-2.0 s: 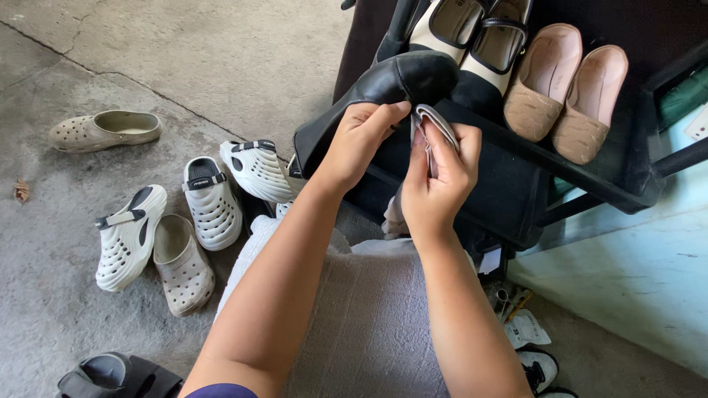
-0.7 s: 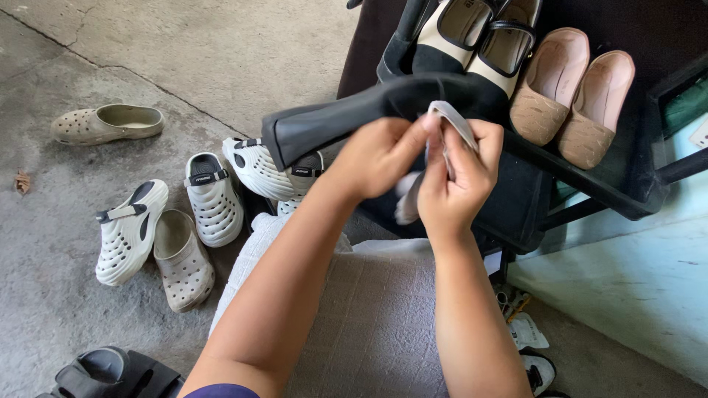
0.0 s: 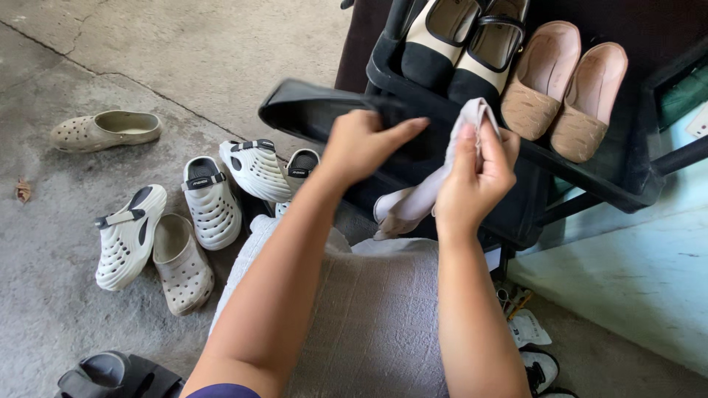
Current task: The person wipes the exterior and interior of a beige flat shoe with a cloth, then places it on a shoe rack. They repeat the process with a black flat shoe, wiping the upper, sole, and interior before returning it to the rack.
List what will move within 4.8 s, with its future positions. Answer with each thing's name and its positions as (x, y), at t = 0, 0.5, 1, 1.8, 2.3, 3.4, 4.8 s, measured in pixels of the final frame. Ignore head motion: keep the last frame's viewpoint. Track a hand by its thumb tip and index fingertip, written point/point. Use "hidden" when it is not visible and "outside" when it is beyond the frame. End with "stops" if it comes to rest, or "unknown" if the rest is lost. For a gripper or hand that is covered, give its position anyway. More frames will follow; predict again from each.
black leather shoe: (348, 116) (340, 101) (344, 153) (351, 134) (352, 151) (345, 164) (328, 160)
light grey wiping cloth: (451, 155) (438, 144) (414, 154) (407, 147) (423, 148) (380, 170) (355, 176)
left hand: (414, 122)/(380, 147) (382, 129)/(364, 118) (327, 141)/(325, 155) (323, 153)/(306, 151) (329, 170)/(313, 166) (331, 177)/(324, 174) (334, 159)/(336, 156)
right hand: (466, 127)/(475, 107) (422, 133)/(457, 96) (401, 153)/(422, 110) (390, 148)/(410, 107) (413, 146)/(428, 106) (376, 177)/(374, 139) (348, 186)/(350, 143)

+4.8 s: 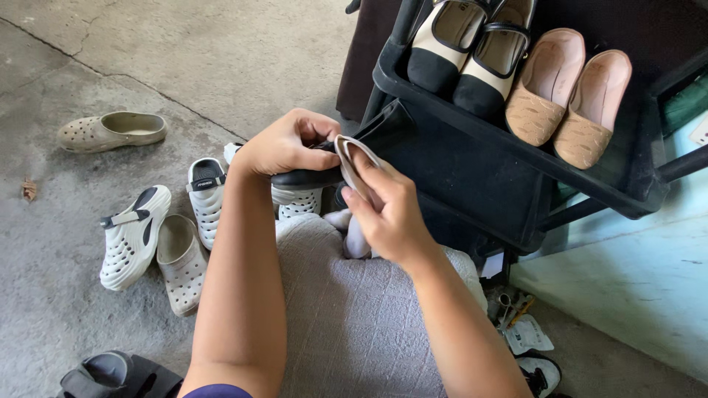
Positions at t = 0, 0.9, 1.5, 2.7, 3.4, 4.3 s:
black leather shoe: (330, 164) (336, 130) (343, 132) (347, 178) (352, 183) (344, 175)
light grey wiping cloth: (356, 179) (376, 163) (354, 165) (387, 174) (408, 166) (364, 162)
left hand: (336, 162)/(338, 159) (302, 144)/(291, 143) (313, 147)/(301, 145) (328, 191)/(322, 188) (326, 213)/(325, 202) (337, 104)/(381, 94)
right hand: (350, 189)/(352, 146) (373, 169)/(379, 133) (354, 181)/(350, 154) (381, 189)/(380, 142) (390, 187)/(398, 128) (373, 174)/(356, 143)

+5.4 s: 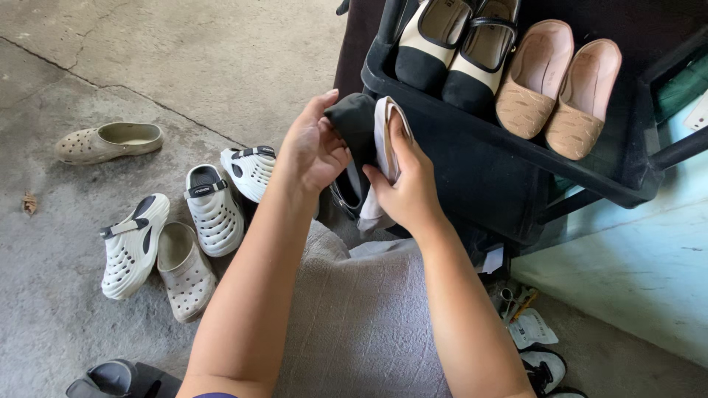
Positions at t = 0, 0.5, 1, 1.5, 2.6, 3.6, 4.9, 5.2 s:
black leather shoe: (354, 142) (352, 141) (340, 122) (336, 127) (322, 115) (309, 111) (331, 133) (345, 148)
light grey wiping cloth: (384, 149) (379, 152) (357, 159) (376, 155) (369, 134) (376, 146) (366, 158) (385, 158)
left hand: (329, 91)/(350, 107) (324, 84)/(356, 105) (300, 80)/(341, 99) (297, 79)/(340, 97) (328, 74)/(369, 93) (332, 87)/(349, 100) (331, 86)/(349, 104) (342, 101)/(367, 122)
right hand: (367, 165)/(393, 105) (371, 163)/(383, 110) (368, 176)/(350, 135) (377, 166)/(374, 123) (359, 173)/(370, 119) (370, 165)/(377, 118) (365, 175)/(364, 128) (378, 167)/(378, 120)

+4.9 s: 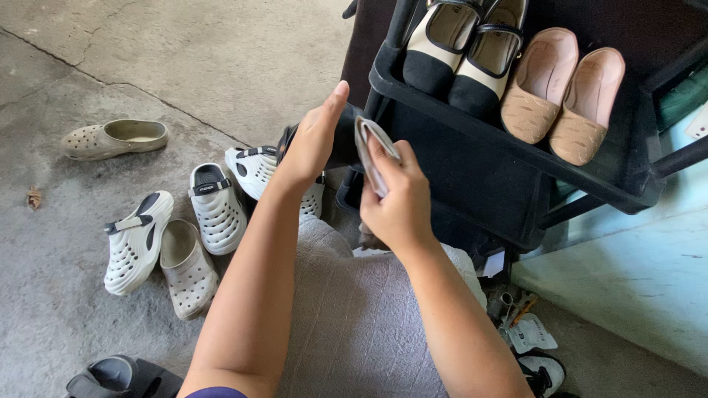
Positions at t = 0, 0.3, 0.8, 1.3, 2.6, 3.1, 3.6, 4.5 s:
black leather shoe: (337, 135) (351, 150) (355, 158) (363, 156) (333, 153) (323, 154) (320, 164) (341, 150)
light grey wiping cloth: (372, 160) (391, 161) (395, 163) (392, 165) (369, 168) (374, 149) (347, 166) (361, 174)
left hand: (339, 89)/(356, 108) (350, 104)/(374, 125) (353, 100)/(363, 141) (372, 115)/(364, 138) (319, 97)/(323, 132) (294, 125)/(291, 147) (334, 120)/(314, 147) (337, 126)/(313, 149)
right hand: (371, 177)/(371, 131) (384, 169)/(385, 124) (393, 174)/(384, 128) (391, 173)/(398, 119) (356, 187)/(358, 149) (366, 151)/(367, 120) (341, 184)/(335, 155) (360, 187)/(347, 174)

